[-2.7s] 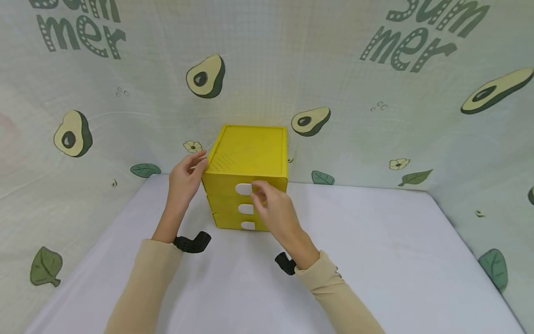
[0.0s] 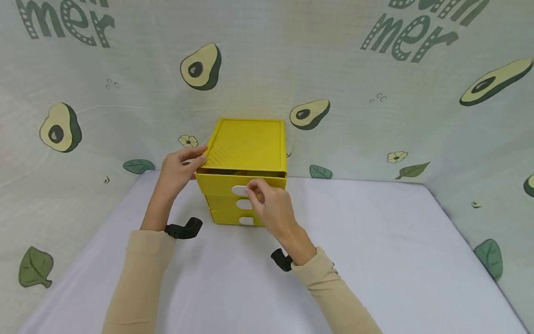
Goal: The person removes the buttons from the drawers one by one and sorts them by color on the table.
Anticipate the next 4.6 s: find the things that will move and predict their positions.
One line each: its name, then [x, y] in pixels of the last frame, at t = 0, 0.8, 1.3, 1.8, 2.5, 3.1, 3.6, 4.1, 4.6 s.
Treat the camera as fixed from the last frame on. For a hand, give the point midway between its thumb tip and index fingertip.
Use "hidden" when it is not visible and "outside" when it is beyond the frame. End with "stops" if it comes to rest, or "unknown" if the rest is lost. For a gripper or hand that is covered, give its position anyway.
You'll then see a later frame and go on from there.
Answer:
yellow drawer with white handle: [241, 186] [240, 196] [238, 201] [237, 206] [237, 209] [237, 214] stops
right hand: [247, 191] [245, 208] [242, 217] [243, 223] [244, 226] [243, 234] [245, 239] [263, 222] [260, 207]

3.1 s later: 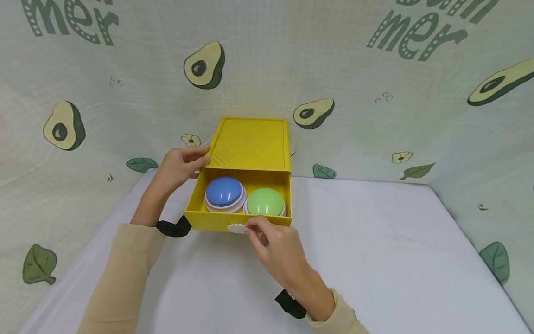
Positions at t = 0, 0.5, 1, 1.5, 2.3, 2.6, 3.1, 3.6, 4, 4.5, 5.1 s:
green button with white base: [265, 203] [265, 203] [265, 203] [265, 203] [261, 209] [262, 208] [263, 195] [280, 190] [307, 189] [327, 201] [323, 214]
right hand: [245, 234] [247, 239] [265, 223] [263, 207] [258, 217] [259, 216] [258, 201] [276, 191] [306, 191] [328, 203] [320, 214]

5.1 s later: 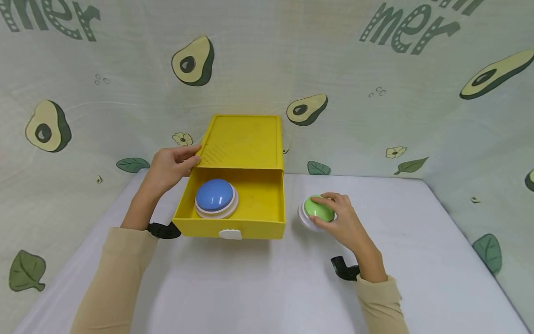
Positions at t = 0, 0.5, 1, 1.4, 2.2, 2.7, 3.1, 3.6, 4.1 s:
green button with white base: [317, 212] [311, 217] [307, 221] [304, 221] stops
right hand: [314, 212] [309, 216] [304, 219] stops

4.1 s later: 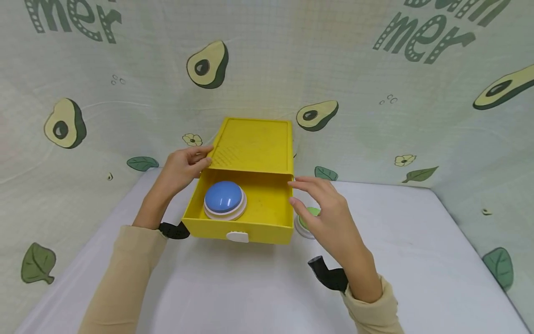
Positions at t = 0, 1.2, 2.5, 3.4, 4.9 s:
blue button with white base: [224, 199] [222, 201] [224, 198] [234, 187] [347, 209]
right hand: [291, 196] [213, 199] [213, 198] [226, 187] [347, 207]

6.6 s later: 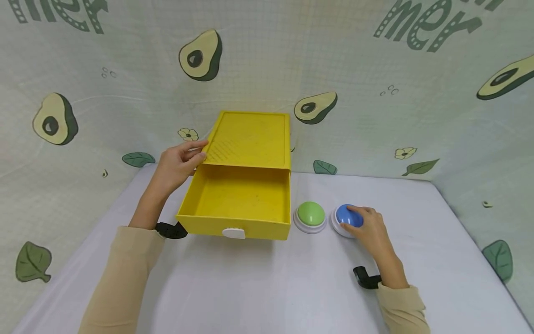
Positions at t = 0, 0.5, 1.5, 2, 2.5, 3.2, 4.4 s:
right hand: [349, 217] [349, 218] [349, 219] [348, 215] [334, 222] [256, 254] [240, 239]

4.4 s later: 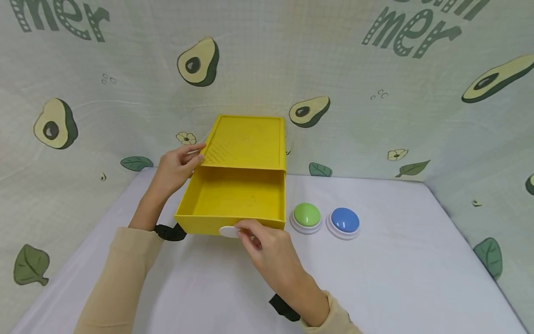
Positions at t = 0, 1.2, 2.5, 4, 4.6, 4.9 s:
yellow drawer with white handle: [232, 214] [235, 205] [240, 182] stops
right hand: [237, 237] [240, 222] [245, 190] [251, 196] [247, 203] [248, 203]

